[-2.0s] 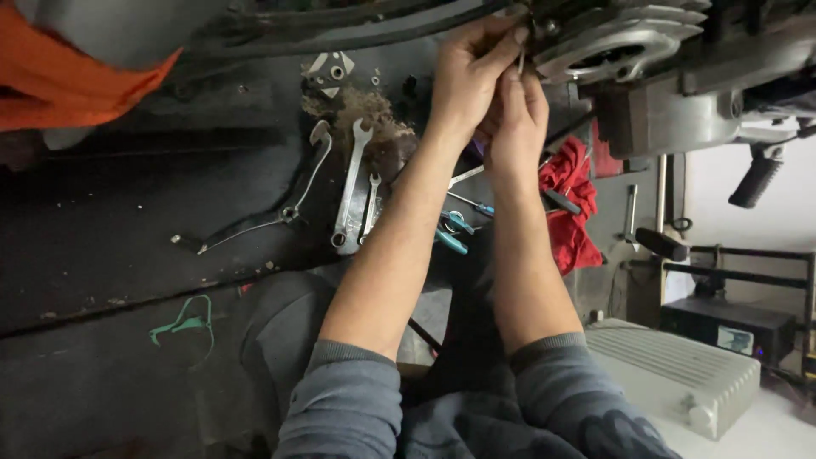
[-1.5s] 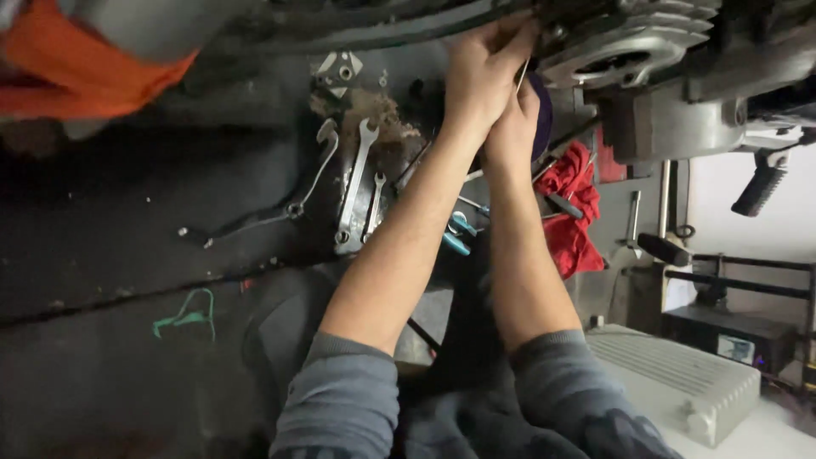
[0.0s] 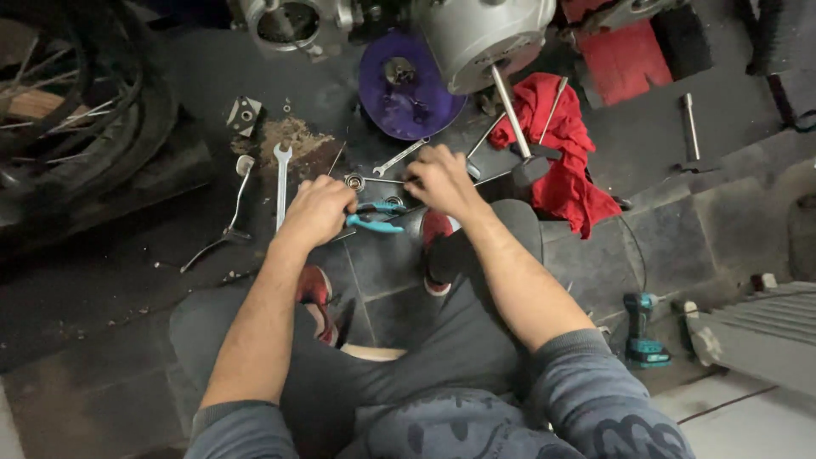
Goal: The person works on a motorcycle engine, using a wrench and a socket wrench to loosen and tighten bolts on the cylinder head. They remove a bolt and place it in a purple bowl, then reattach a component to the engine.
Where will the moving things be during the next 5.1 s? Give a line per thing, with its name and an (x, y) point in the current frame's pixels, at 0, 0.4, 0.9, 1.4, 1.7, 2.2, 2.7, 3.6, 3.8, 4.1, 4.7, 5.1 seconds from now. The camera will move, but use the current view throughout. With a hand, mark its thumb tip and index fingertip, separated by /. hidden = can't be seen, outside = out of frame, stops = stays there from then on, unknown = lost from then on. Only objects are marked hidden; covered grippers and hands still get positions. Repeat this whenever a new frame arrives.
round silver valve cap: (394, 201) (394, 197) (392, 163) outside outside hidden hidden hidden hidden hidden hidden hidden
round silver valve cap: (353, 182) (353, 182) (353, 182) (353, 182) (353, 182) (353, 182) (353, 182) (353, 182) (353, 182) (353, 182) (350, 135) (349, 102)
left hand: (340, 211)/(349, 211) (341, 208)/(346, 209) (352, 196)/(350, 171) (330, 189)/(330, 168) (336, 183)/(335, 164) (336, 177)/(336, 159) (338, 172)/(336, 154) (340, 170)/(339, 153) (345, 169)/(342, 152) (348, 167)/(346, 151) (391, 171)/(390, 170) (389, 107)/(382, 83)
right hand: (409, 189)/(410, 176) (398, 199)/(402, 188) (398, 164)/(398, 163) (304, 1)/outside outside outside outside outside outside outside outside outside

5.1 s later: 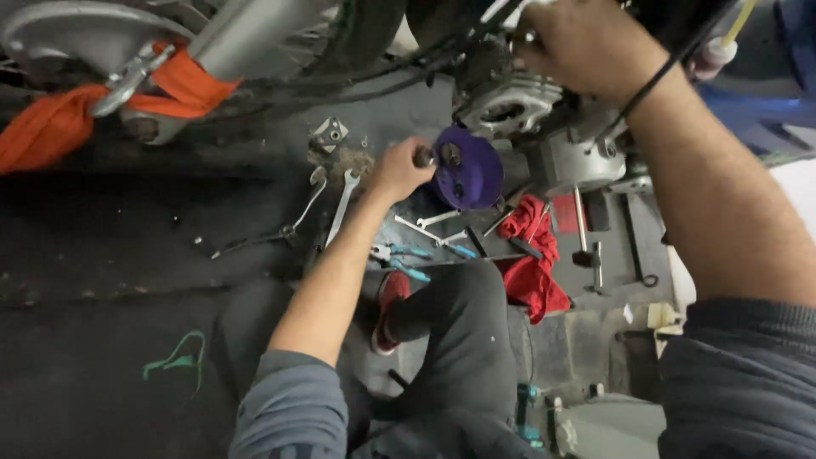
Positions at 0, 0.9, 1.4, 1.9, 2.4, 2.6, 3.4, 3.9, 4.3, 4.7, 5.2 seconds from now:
round silver valve cap: (422, 157) (456, 93) (455, 92) (461, 98) (450, 94) (453, 99) (453, 98) (458, 101) (458, 101) (453, 101) (452, 96)
left hand: (434, 170)/(430, 150) (473, 104)/(474, 103) (474, 108)/(472, 102) (479, 118)/(471, 96) (466, 112)/(460, 98) (468, 118)/(461, 101) (469, 116)/(464, 100) (471, 115)/(469, 103) (471, 116)/(471, 106) (468, 114)/(466, 106) (464, 122)/(457, 106)
right hand: (518, 64)/(533, 36) (536, 72)/(571, 65) (531, 70)/(569, 63) (529, 71)/(564, 59) (529, 70)/(575, 63) (511, 66)/(541, 44) (522, 71)/(552, 50) (536, 66)/(587, 65) (531, 64)/(569, 61) (524, 69)/(569, 65) (525, 74)/(552, 60)

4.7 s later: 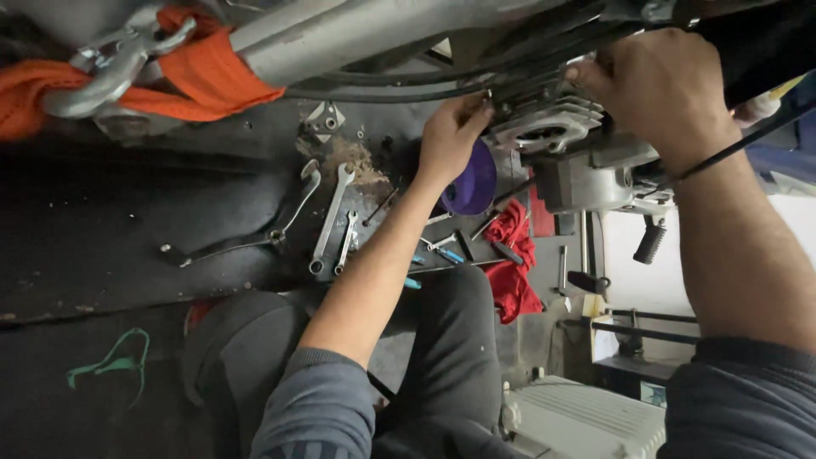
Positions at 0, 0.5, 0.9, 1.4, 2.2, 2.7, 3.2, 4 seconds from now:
large silver combination wrench: (331, 217) (331, 217) (331, 217) (331, 217) (331, 217) (331, 217) (331, 217) (338, 202)
round silver valve cap: hidden (585, 61) (581, 65) (586, 59) (577, 59) hidden hidden (554, 56)
left hand: (490, 110)/(486, 99) (486, 119)/(478, 98) (488, 108)/(483, 92) (487, 114)/(479, 94) (479, 111)/(472, 88) (463, 125)/(464, 83) (313, 210)/(293, 210) (330, 244)/(313, 237)
right hand: (574, 77)/(621, 79) (578, 84)/(607, 73) (578, 88)/(609, 78) (581, 82)/(607, 79) (562, 82)/(596, 79) unknown

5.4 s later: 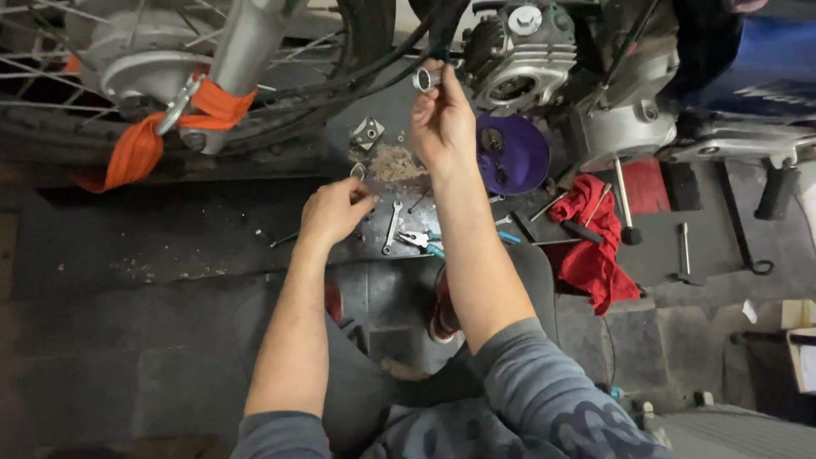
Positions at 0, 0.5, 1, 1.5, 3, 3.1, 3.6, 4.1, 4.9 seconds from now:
large silver combination wrench: (430, 80) (421, 79) (482, 131) (482, 158) (469, 66) (457, 49) (534, 115) (621, 47) (548, 108)
left hand: (374, 200)/(364, 194) (374, 200)/(365, 195) (375, 201)/(365, 196) (376, 200)/(366, 194) (381, 195)/(373, 187) (381, 195)/(373, 186) (381, 197)/(373, 189) (385, 198)/(376, 188) (398, 201)/(391, 189)
right hand: (451, 68)/(434, 66) (445, 71)/(426, 71) (492, 130)/(473, 137) (483, 163)/(468, 154) (467, 56)/(447, 57) (450, 37)/(426, 43) (536, 125)/(515, 131) (608, 39)/(599, 71) (553, 96)/(525, 108)

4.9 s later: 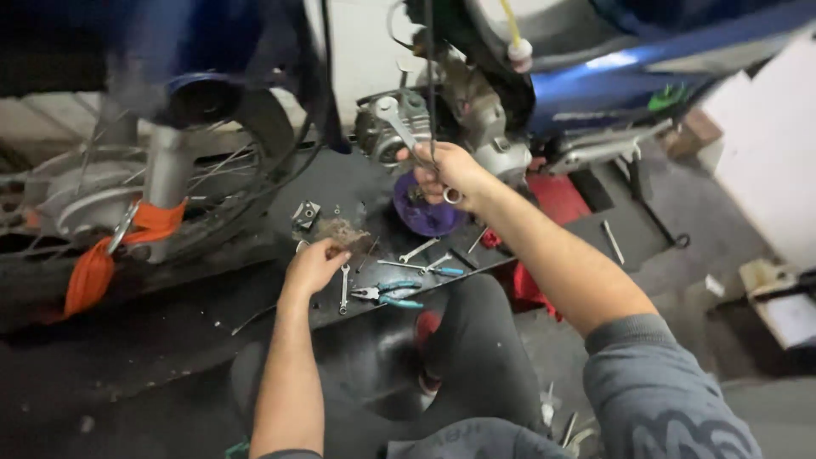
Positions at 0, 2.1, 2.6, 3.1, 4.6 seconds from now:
large silver combination wrench: (418, 153) (403, 282) stops
silver carburetor with yellow fuel line: hidden hidden (567, 28) (483, 148) (463, 125)
left hand: (348, 257)/(341, 249) (354, 264)/(347, 260) (350, 262)/(345, 258) (358, 250)/(352, 243) (451, 147)/(430, 119)

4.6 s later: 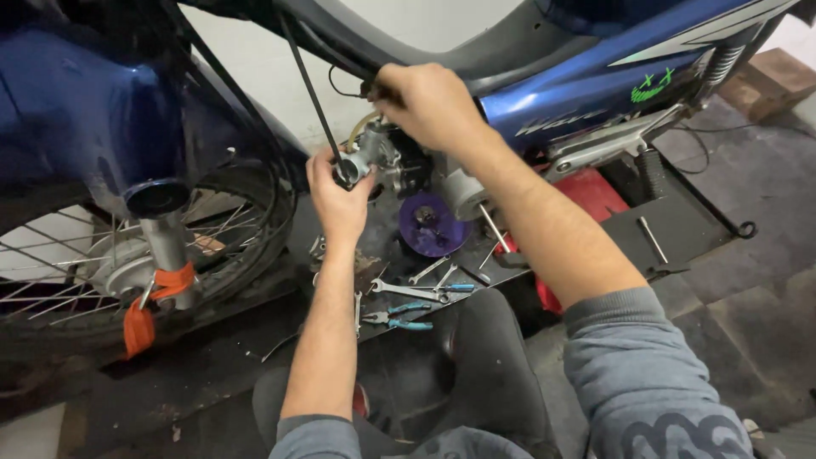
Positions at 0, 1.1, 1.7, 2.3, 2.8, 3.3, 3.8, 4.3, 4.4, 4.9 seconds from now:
silver carburetor with yellow fuel line: (367, 152) (364, 147) (364, 152) (361, 148) (346, 143) (346, 143) (348, 153) (351, 150) (349, 142) (346, 134)
left hand: (373, 171)/(342, 150) (372, 171)/(337, 154) (372, 172)/(338, 153) (367, 168)/(332, 152) (347, 159)/(318, 142) (347, 152)/(320, 130) (329, 184)/(317, 143) (365, 172)/(319, 119) (360, 169)/(316, 118) (354, 161)/(318, 112)
right hand: (380, 104)/(382, 91) (372, 110)/(382, 97) (370, 106)/(394, 116) (400, 131)/(407, 139) (400, 225)/(401, 229) (396, 173)/(386, 140) (399, 178)/(382, 145) (403, 178)/(385, 148) stops

